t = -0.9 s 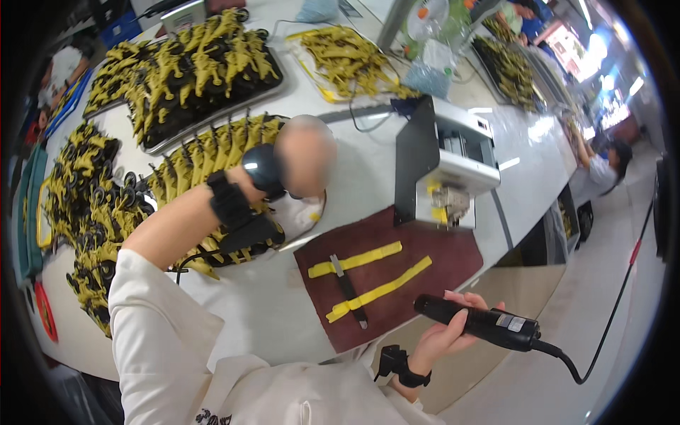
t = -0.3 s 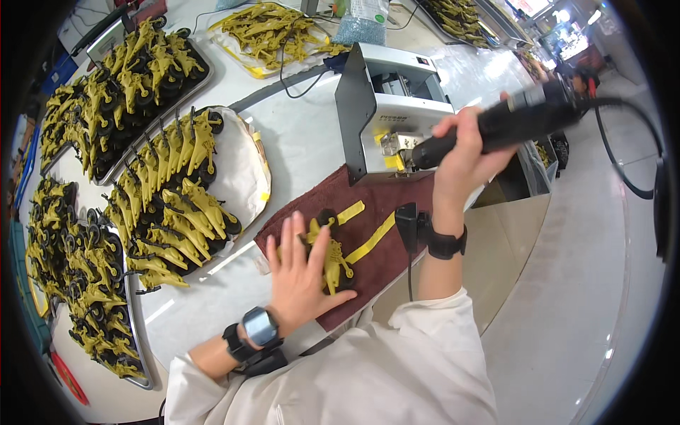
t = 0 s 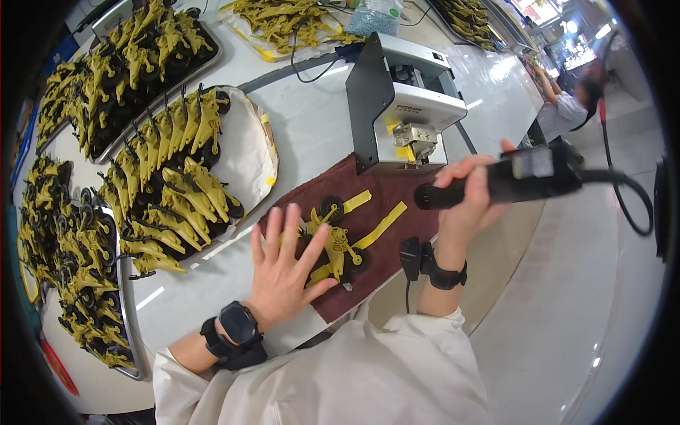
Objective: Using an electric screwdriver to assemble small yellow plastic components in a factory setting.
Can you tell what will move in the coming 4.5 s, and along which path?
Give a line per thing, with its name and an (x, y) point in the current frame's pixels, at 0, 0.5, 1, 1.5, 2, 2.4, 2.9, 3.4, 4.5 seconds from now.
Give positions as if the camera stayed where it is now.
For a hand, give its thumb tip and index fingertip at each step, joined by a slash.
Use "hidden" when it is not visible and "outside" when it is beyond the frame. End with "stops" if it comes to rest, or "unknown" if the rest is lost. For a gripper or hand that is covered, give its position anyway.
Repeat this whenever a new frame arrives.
black electric screwdriver: (501, 180) (503, 169) (445, 228) (428, 203) (526, 160) (461, 221) (399, 223) (380, 225) (456, 191)
left hand: (334, 282)/(324, 225) (345, 298)/(357, 258) (341, 295)/(356, 255) (356, 297)/(356, 243) unknown
right hand: (479, 155)/(504, 131) (491, 156)/(499, 127) (436, 245)/(450, 171) (392, 221)/(410, 165) (534, 136)/(539, 114) (432, 232)/(472, 155) (378, 246)/(402, 164) (342, 256)/(372, 181) (462, 197)/(468, 136)

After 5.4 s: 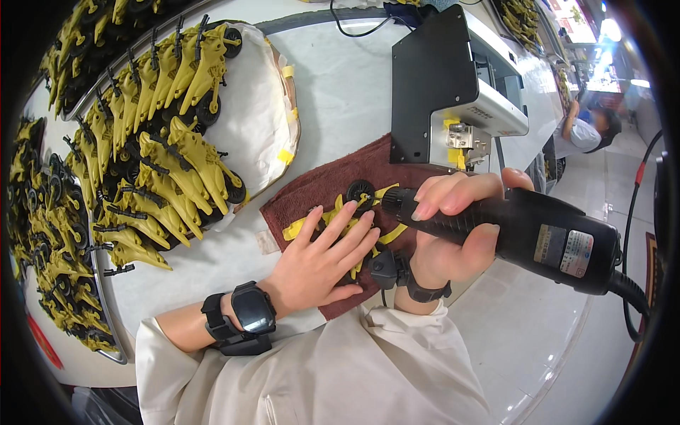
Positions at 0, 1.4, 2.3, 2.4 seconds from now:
black electric screwdriver: (505, 226) (575, 233) (491, 320) (489, 318)
right hand: (498, 240)/(513, 158) (610, 253)/(615, 208) (475, 342)/(515, 285) (474, 339)/(513, 284)

